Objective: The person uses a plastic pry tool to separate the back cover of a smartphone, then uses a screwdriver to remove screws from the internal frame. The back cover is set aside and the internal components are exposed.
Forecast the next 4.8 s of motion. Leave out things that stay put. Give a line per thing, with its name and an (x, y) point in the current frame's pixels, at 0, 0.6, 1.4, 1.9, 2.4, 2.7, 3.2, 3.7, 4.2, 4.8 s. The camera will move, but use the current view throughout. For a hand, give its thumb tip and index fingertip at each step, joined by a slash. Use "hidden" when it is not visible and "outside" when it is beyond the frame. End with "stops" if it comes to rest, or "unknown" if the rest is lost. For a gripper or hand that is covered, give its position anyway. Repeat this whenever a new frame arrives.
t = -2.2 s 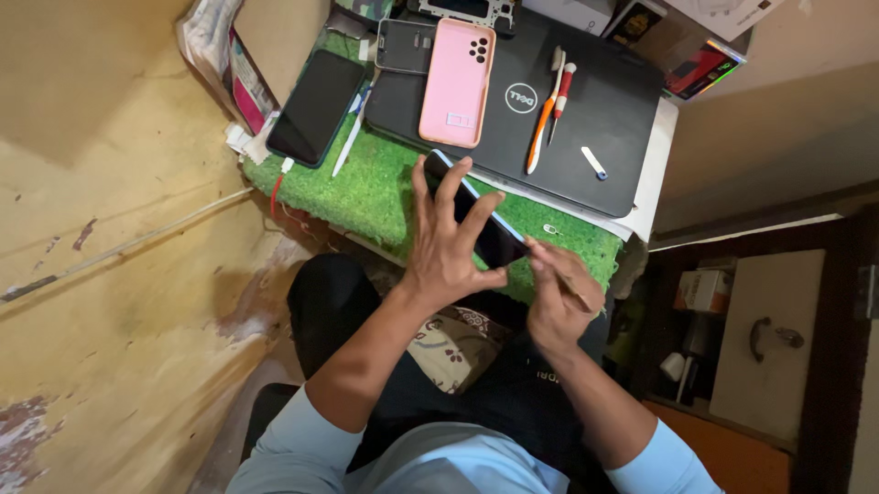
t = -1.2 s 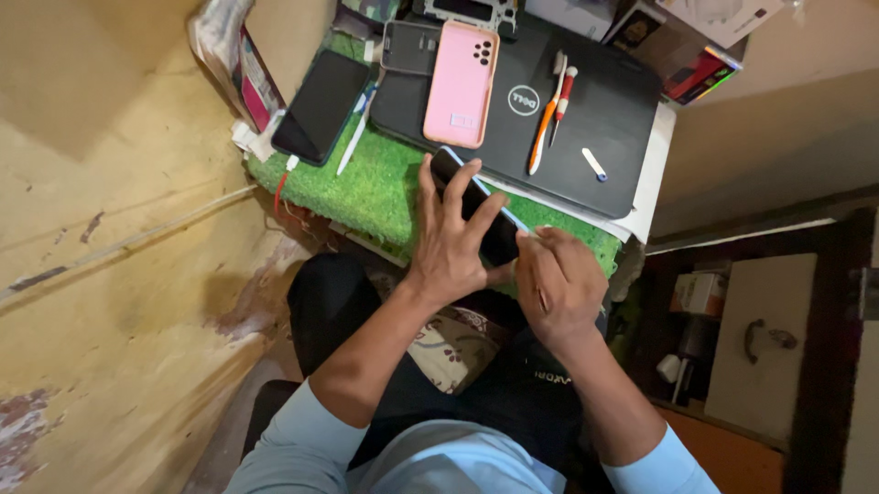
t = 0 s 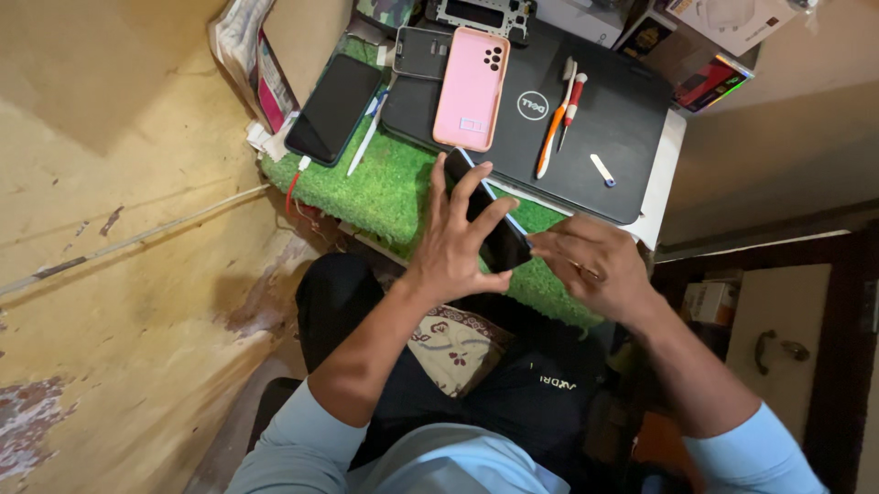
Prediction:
flat pry tool with yellow and white label: (570, 263) (550, 234) (541, 247) (548, 259) (545, 247) (544, 235) (538, 239) (533, 244) (540, 231) (544, 198)
left hand: (504, 273)/(513, 203) (516, 273)/(489, 181) (518, 264)/(480, 180) (518, 266)/(489, 178) (524, 273)/(495, 182) (515, 271)/(492, 181) (506, 273)/(482, 175) (529, 276)/(483, 183) (507, 278)/(483, 183) (509, 281)/(484, 185)
right hand: (536, 254)/(532, 239) (526, 228)/(529, 213) (517, 224)/(526, 228) (520, 242)/(530, 236) (523, 232)/(529, 223) (519, 231)/(523, 219) (522, 230)/(516, 224) (510, 223)/(514, 217) (516, 226)/(522, 216) (518, 188)/(512, 180)

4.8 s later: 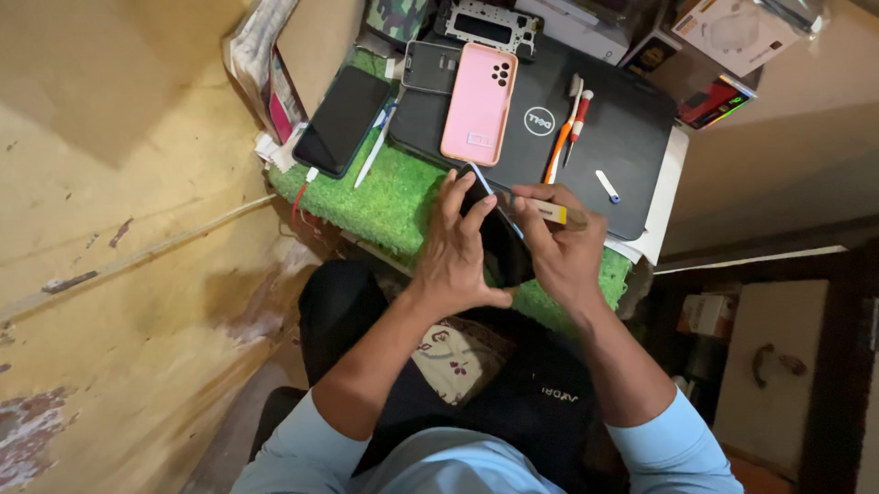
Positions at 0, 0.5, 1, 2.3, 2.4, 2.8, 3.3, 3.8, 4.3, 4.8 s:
smartphone body with black screen: (496, 226) (498, 224) (499, 227) (510, 232) (509, 234) (511, 234) (511, 228) (511, 227) (501, 223) (517, 234)
light blue phone back cover: (504, 214) (506, 213) (511, 221) (520, 221) (520, 222) (520, 223) (509, 194) (522, 211) (511, 210) (529, 227)
flat pry tool with yellow and white label: (548, 211) (541, 194) (533, 187) (534, 170) (534, 173) (525, 180) (525, 188) (552, 179) (484, 218) (484, 218)
left hand: (510, 291)/(489, 198) (512, 282)/(485, 194) (521, 278)/(488, 226) (539, 285)/(506, 222) (544, 287)/(504, 226) (542, 284)/(505, 226) (541, 277)/(506, 222) (536, 279)/(493, 217) (530, 276)/(475, 212) (534, 303)/(500, 219)
right hand: (523, 201)/(516, 193) (519, 188)/(518, 183) (511, 192)/(517, 188) (514, 191)/(515, 182) (518, 201)/(529, 201) (510, 204)/(516, 197) (513, 198)/(517, 187) (556, 213)/(570, 189) (563, 236)/(568, 215) (546, 272)/(521, 230)

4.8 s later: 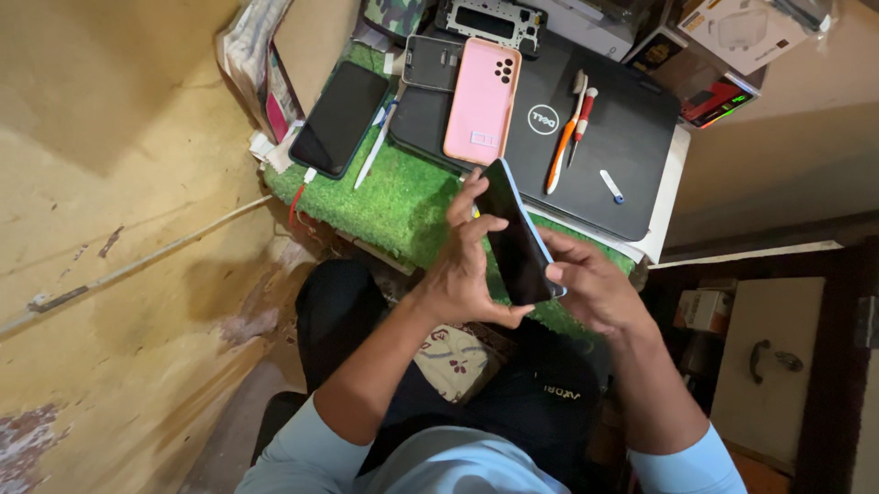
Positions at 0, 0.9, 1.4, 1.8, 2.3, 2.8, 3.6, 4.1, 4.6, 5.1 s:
smartphone body with black screen: (518, 233) (517, 224) (517, 226) (521, 224) (522, 220) (516, 222) (506, 213) (523, 220) (560, 253) (561, 259)
light blue phone back cover: (530, 226) (531, 225) (532, 227) (537, 225) (546, 227) (539, 231) (524, 216) (528, 220) (574, 289) (587, 295)
left hand: (535, 303)/(502, 220) (534, 295)/(501, 163) (533, 304)/(505, 164) (532, 300)/(509, 170) (526, 290)/(508, 169) (518, 291)/(503, 178) (516, 283)/(490, 161) (517, 293)/(510, 178) (531, 307)/(558, 235) (529, 310)/(561, 244)
right hand: (548, 272)/(521, 229) (534, 286)/(526, 216) (536, 293)/(529, 223) (539, 295)/(533, 221) (546, 230)/(540, 190) (545, 228)/(536, 193) (513, 253)/(501, 199) (514, 276)/(513, 190) (671, 169)/(594, 207) (670, 166)/(597, 216)

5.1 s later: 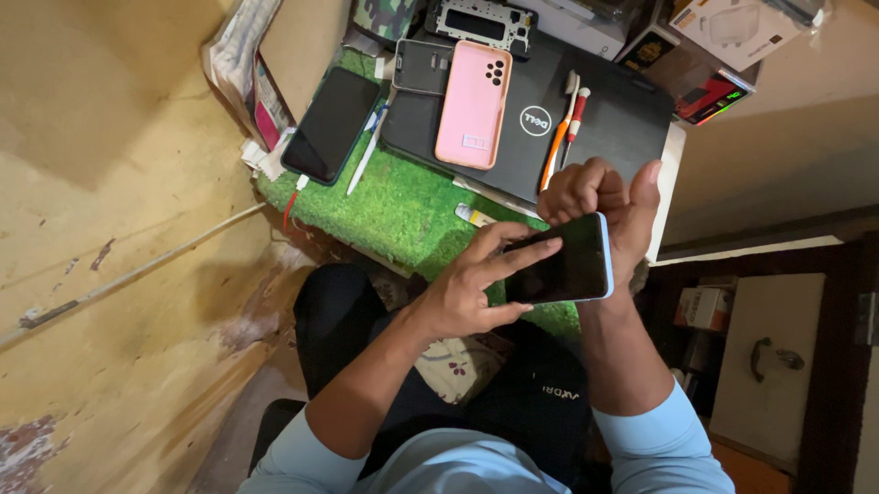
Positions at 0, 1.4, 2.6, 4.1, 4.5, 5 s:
smartphone body with black screen: (558, 261) (560, 259) (520, 229) (515, 227) (509, 219) (495, 227)
light blue phone back cover: (584, 296) (571, 264) (519, 207) stops
left hand: (527, 312)/(556, 245) (550, 325)/(551, 227) (491, 234)/(519, 209) (465, 223)/(498, 202) (531, 266)/(461, 177) (518, 256)/(474, 177)
right hand: (664, 165)/(592, 217) (622, 184)/(595, 198) (562, 224)/(539, 203) (559, 269)/(548, 215) (549, 273)/(558, 232) (536, 270)/(569, 227)

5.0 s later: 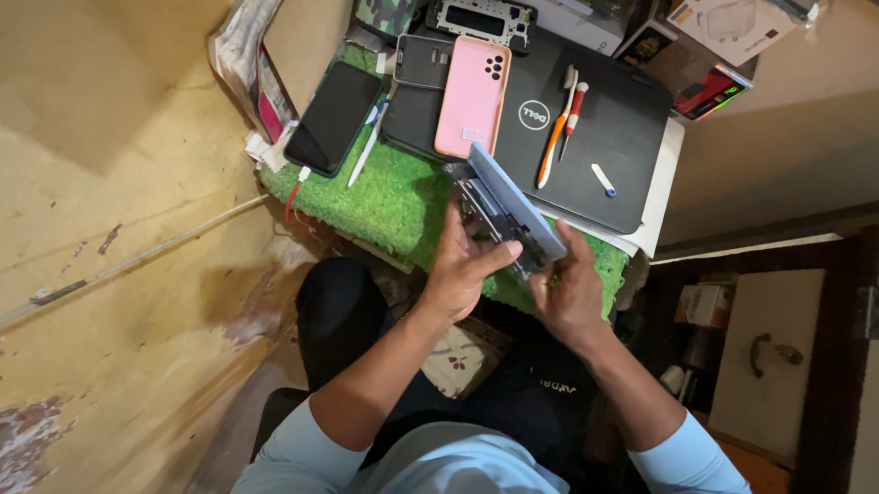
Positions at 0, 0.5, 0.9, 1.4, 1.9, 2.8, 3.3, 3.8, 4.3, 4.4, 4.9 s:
smartphone body with black screen: (494, 222) (483, 225) (486, 226) (488, 226) (485, 226) (480, 225) (482, 225) (468, 242) (404, 206) (388, 201) (367, 200)
light blue phone back cover: (518, 203) (536, 185) (538, 192) (543, 190) (547, 190) (551, 185) (546, 184) (502, 188) (430, 142) (411, 134) (382, 135)
flat pry tool with yellow and white label: (492, 220) (492, 220) (492, 220) (492, 220) (492, 220) (492, 220) (492, 220) (492, 220) (492, 220) (492, 220) (586, 159)
left hand: (517, 250)/(474, 173) (499, 248)/(477, 192) (496, 248)/(477, 191) (494, 246)/(486, 196) (496, 245)/(485, 202) (495, 243)/(486, 190) (483, 233)/(484, 189) (461, 239)/(468, 207) (391, 204)/(408, 173) (373, 200)/(386, 166) (356, 196)/(364, 160)
right hand: (536, 266)/(569, 222) (551, 248)/(587, 200) (542, 251)/(584, 216) (547, 255)/(594, 219) (551, 249)/(602, 217) (556, 242)/(606, 206) (555, 238)/(599, 198) (536, 235)/(554, 179) (537, 181)/(539, 170) (515, 219)/(516, 206) (584, 182)/(593, 179)

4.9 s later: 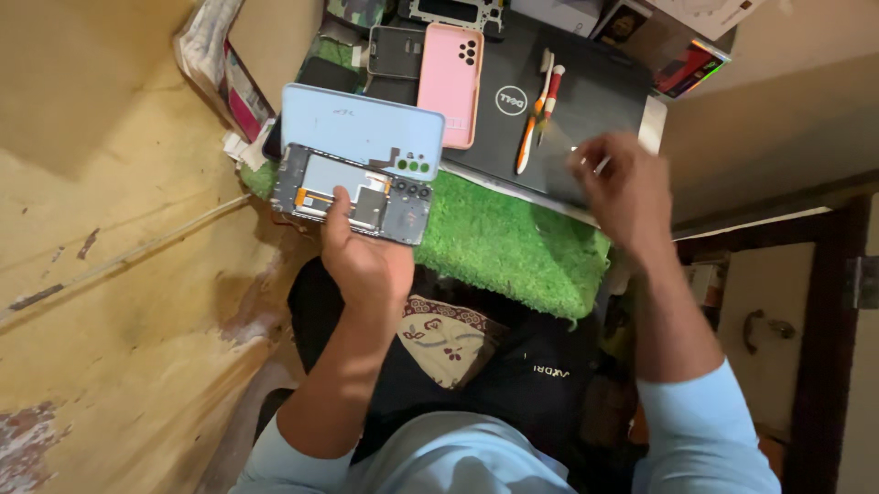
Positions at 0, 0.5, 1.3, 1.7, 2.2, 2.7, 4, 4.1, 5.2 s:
smartphone body with black screen: (352, 195) (328, 190) (397, 213) (449, 240) (478, 240) (476, 243) (482, 246) (483, 247) (485, 254)
light blue phone back cover: (363, 129) (332, 125) (414, 154) (460, 190) (483, 192) (479, 192) (480, 199) stops
flat pry tool with yellow and white label: (570, 143) (572, 115) stops
red and white screwdriver: (551, 102) (551, 102) (551, 102) (551, 102) (551, 102) (551, 102) (558, 87) (586, 103) (610, 252)
left hand: (340, 191)/(347, 155) (313, 188)/(323, 155) (384, 211)/(392, 182) (430, 238)/(440, 217) (432, 258)/(444, 272) (485, 289)/(482, 232) (495, 282)/(490, 226) (496, 285)/(490, 225) (513, 289)/(501, 228)
right hand: (571, 167)/(579, 163) (477, 185)/(497, 135) (548, 188)/(551, 180) (504, 263)/(519, 229) (534, 245)/(539, 228) (528, 240)/(543, 230) (557, 137)/(574, 104) (584, 155)/(593, 135) (596, 270)/(671, 254)

